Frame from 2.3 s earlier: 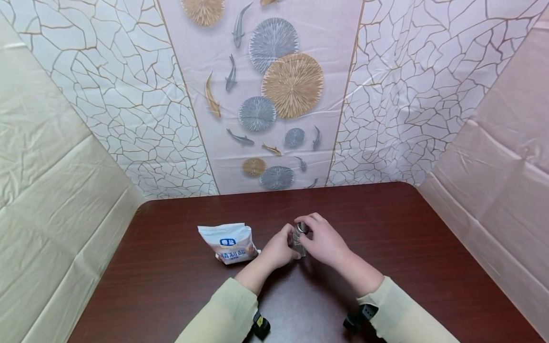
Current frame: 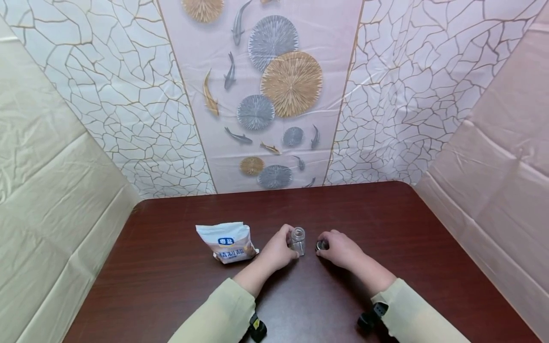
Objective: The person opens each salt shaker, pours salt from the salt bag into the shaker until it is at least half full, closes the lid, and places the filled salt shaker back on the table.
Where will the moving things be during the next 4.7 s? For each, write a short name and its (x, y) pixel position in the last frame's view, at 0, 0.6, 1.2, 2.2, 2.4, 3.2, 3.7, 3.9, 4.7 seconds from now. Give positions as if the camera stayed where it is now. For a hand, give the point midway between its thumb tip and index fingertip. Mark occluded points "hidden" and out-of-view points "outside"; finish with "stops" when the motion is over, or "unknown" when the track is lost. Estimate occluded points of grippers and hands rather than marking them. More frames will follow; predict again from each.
left hand: (303, 242) (301, 241) (298, 241) (282, 260) (275, 263) (239, 265) (221, 259) (218, 257) (223, 250)
right hand: (323, 247) (324, 247) (322, 243) (327, 247) (327, 249) (311, 250) (294, 249) (286, 249) (256, 230)

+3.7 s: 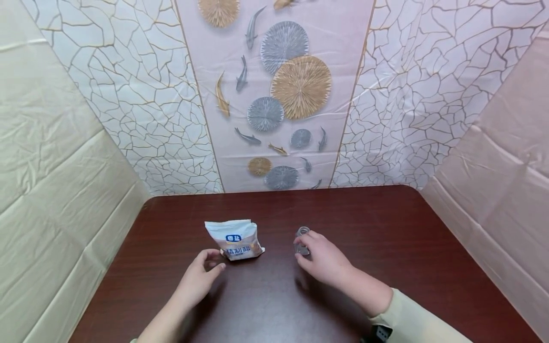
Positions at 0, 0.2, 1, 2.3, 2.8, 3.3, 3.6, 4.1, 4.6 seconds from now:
left hand: (229, 256) (226, 254) (230, 247) (236, 246) stops
right hand: (301, 248) (293, 247) (264, 228) (240, 225) (238, 226) (238, 226) (240, 226) (246, 225) (250, 220)

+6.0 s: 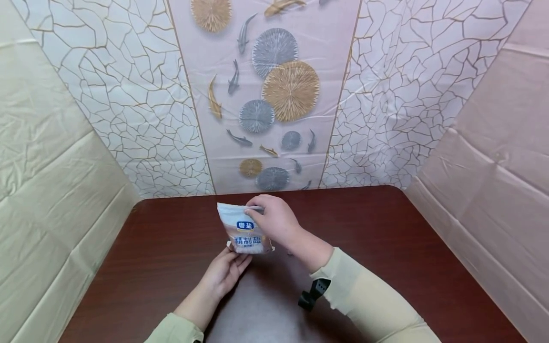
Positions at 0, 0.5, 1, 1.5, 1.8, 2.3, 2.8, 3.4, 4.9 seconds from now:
white and blue salt bag: (244, 230) (247, 227) (248, 226) (253, 224) (255, 223) (258, 224) (261, 225) (266, 224) (266, 223)
left hand: (246, 243) (247, 239) (242, 235) (239, 238) (239, 238) (239, 236) (240, 235) (243, 233) (242, 230)
right hand: (251, 210) (256, 206) (261, 206) (269, 208) (273, 208) (279, 209) (284, 211) (292, 212) (296, 213)

